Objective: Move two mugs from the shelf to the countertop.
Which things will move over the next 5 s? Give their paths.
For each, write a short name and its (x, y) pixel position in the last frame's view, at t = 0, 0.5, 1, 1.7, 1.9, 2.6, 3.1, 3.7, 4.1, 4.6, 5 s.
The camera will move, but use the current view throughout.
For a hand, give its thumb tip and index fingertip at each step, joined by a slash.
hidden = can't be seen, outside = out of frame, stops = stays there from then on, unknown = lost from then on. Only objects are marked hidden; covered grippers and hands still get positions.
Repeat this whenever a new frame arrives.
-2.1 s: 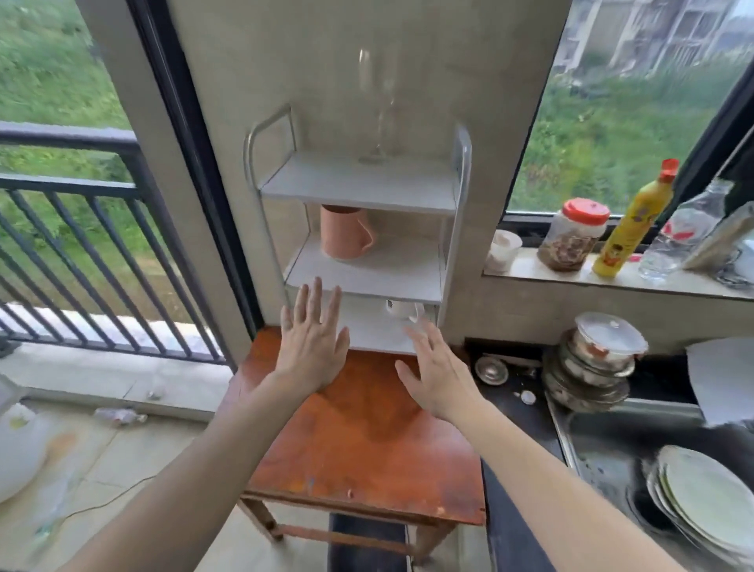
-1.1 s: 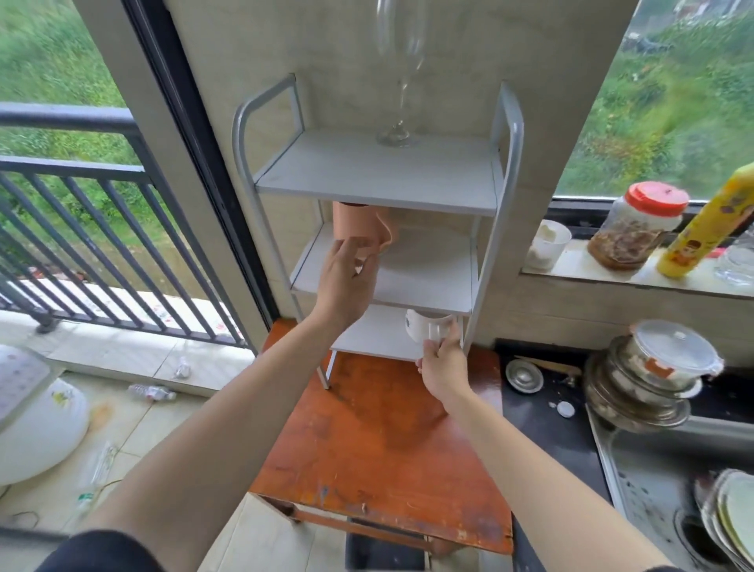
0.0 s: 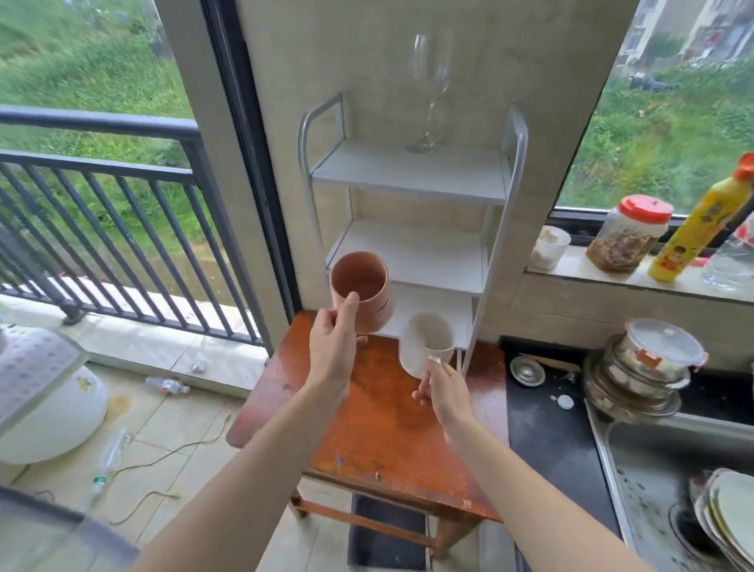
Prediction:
salmon pink mug: (362, 290) (455, 394) outside hidden hidden hidden hidden hidden hidden hidden hidden
white mug with dark print: (428, 343) (546, 429) outside hidden hidden hidden hidden hidden hidden hidden hidden
left hand: (352, 292)/(355, 312) (443, 397)/(443, 416) outside unknown
right hand: (432, 364)/(422, 384) (551, 457)/(533, 491) outside unknown

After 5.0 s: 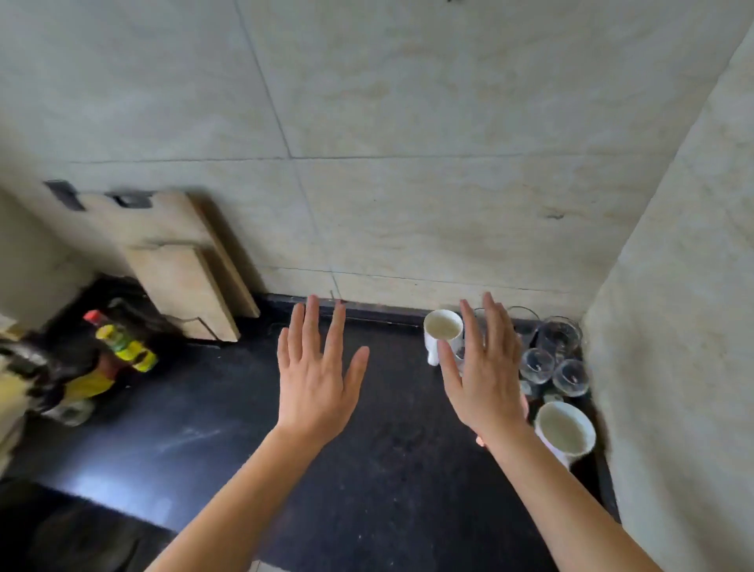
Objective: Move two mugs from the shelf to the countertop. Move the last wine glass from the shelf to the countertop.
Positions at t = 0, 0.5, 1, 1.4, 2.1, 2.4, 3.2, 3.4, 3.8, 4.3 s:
left hand: (360, 349)/(336, 311) outside unknown
right hand: (442, 341)/(464, 304) outside unknown

